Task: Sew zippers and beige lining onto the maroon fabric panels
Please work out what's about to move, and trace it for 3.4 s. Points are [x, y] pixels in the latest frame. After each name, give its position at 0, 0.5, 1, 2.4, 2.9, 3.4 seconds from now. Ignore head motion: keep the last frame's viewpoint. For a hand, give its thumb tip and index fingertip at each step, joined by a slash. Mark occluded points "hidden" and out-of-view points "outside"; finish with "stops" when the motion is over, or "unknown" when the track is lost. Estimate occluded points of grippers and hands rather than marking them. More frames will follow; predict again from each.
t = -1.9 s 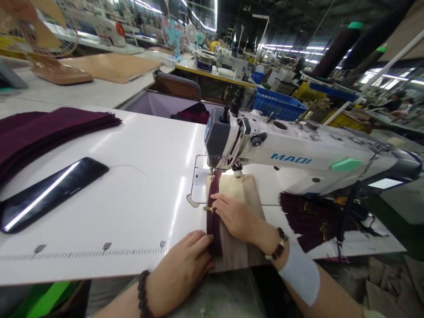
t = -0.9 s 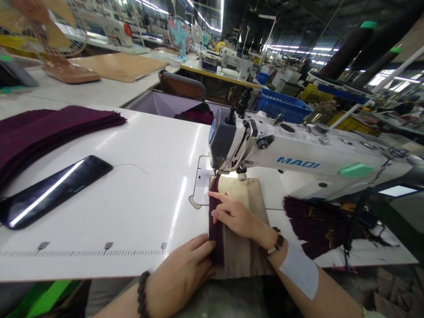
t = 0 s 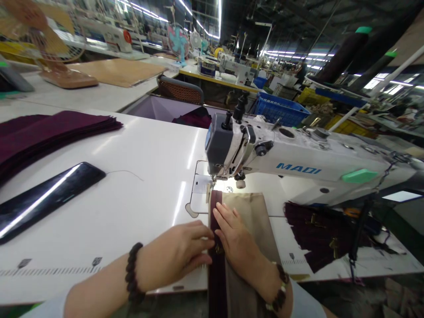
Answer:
beige lining with maroon zipper strip: [242, 246] [243, 241] [243, 240] [242, 236] [241, 237] [241, 215]
maroon fabric panel with pocket slit: [40, 133] [40, 133] [40, 133] [40, 133] [40, 133] outside
left hand: [213, 258]/[219, 254] [211, 220]/[216, 211] [211, 220]/[216, 209] unknown
right hand: [221, 228]/[212, 210] [220, 232]/[210, 213] [221, 232]/[210, 212] [219, 217]/[214, 199] [220, 217]/[214, 199] [217, 220]/[213, 200]

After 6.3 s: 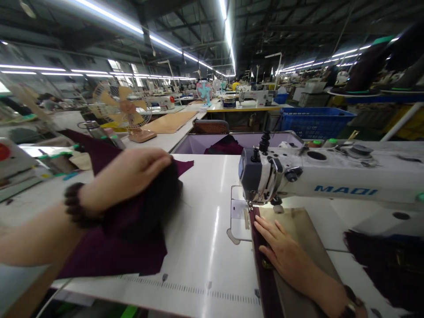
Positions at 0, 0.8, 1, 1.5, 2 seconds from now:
beige lining with maroon zipper strip: [293, 256] [292, 253] [292, 253] [291, 254] [295, 265]
maroon fabric panel with pocket slit: [132, 216] [201, 222] [204, 217] [211, 205] [212, 211]
left hand: [186, 174]/[184, 179] [224, 222]/[224, 210] unknown

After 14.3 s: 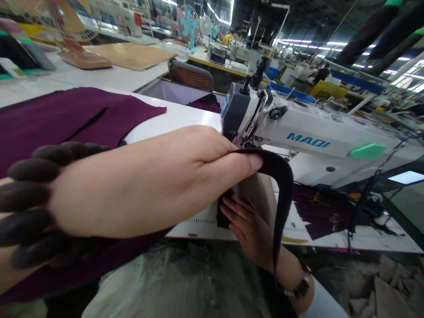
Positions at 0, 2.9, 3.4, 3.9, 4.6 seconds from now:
beige lining with maroon zipper strip: [250, 193] [265, 189] [265, 186] [265, 182] [265, 181]
maroon fabric panel with pocket slit: [232, 166] [216, 199] [216, 197] [216, 196] [218, 192]
left hand: [232, 145]/[239, 169] [224, 239]/[229, 222] [223, 239]/[228, 222] [229, 245]/[233, 222] [219, 228]/[231, 213]

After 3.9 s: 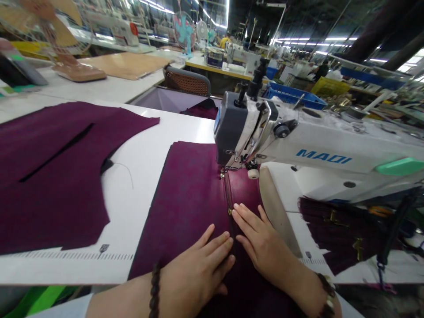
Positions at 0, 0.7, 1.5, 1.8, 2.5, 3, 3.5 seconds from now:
beige lining with maroon zipper strip: [273, 205] [272, 202] [267, 189] [267, 186] stops
maroon fabric panel with pocket slit: [215, 223] [217, 217] [213, 201] [212, 196] [210, 195] stops
left hand: [233, 292]/[237, 257] [219, 266]/[233, 245] [222, 223]/[227, 211] [220, 214]/[226, 204] [221, 214]/[227, 201] [222, 219]/[227, 201] [221, 210]/[226, 194]
right hand: [243, 233]/[230, 213] [238, 223]/[228, 203] [233, 194]/[226, 179] [231, 188]/[225, 176] [231, 186]/[227, 182] [230, 187]/[225, 178] [233, 182]/[230, 187]

